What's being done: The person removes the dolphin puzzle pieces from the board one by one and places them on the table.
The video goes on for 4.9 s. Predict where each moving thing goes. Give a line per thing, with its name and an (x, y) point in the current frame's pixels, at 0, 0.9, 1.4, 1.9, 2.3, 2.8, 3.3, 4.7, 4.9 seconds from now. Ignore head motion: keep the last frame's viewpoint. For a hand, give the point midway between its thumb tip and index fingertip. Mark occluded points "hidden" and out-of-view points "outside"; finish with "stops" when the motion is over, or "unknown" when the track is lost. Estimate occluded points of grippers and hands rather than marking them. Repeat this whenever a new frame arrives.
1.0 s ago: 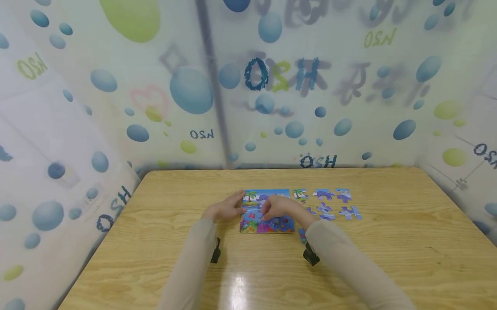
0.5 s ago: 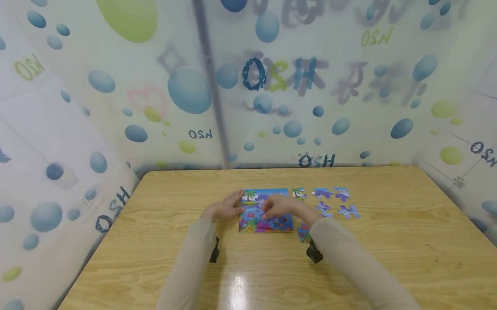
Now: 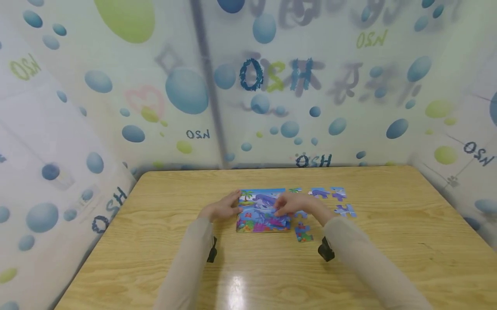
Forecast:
blue and magenta puzzle piece: (276, 222) (302, 224) (320, 227) (330, 232) stops
right hand: (271, 214) (299, 217) (314, 223) (322, 228) (323, 227) (321, 221) (299, 210) (267, 211) (268, 210)

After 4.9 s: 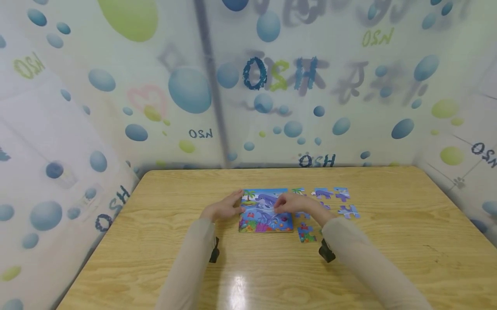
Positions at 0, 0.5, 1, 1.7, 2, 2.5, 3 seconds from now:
blue corner puzzle piece with red fish: (285, 225) (285, 223) (285, 221) (299, 219) (308, 220) (325, 222) (350, 227)
right hand: (270, 210) (275, 210) (276, 210) (293, 206) (302, 207) (318, 209) (343, 216)

